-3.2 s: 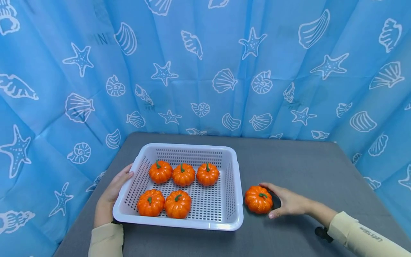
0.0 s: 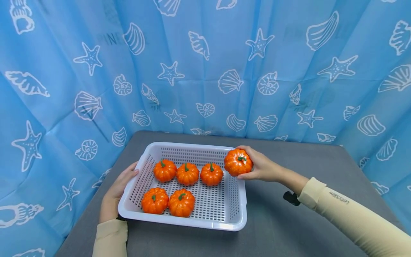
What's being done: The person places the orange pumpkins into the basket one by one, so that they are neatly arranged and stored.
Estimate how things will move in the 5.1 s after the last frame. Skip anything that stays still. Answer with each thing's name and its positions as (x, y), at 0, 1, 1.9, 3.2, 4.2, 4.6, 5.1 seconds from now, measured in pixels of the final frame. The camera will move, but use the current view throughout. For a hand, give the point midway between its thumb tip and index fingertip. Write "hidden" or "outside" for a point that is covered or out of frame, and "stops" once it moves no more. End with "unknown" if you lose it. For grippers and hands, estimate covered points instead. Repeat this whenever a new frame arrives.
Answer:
small orange pumpkin: (238, 162) (215, 185) (208, 202) (206, 201) (209, 202) stops
right hand: (240, 163) (216, 186) (209, 203) (209, 201) (212, 202) (211, 199) (211, 190)

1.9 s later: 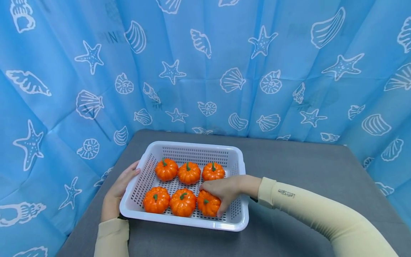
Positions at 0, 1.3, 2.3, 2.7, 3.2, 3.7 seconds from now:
left hand: (148, 164) (147, 164) (147, 164) (147, 164) (147, 165) (138, 163)
right hand: (211, 203) (211, 201) (213, 202) (213, 199) (212, 190) (228, 168)

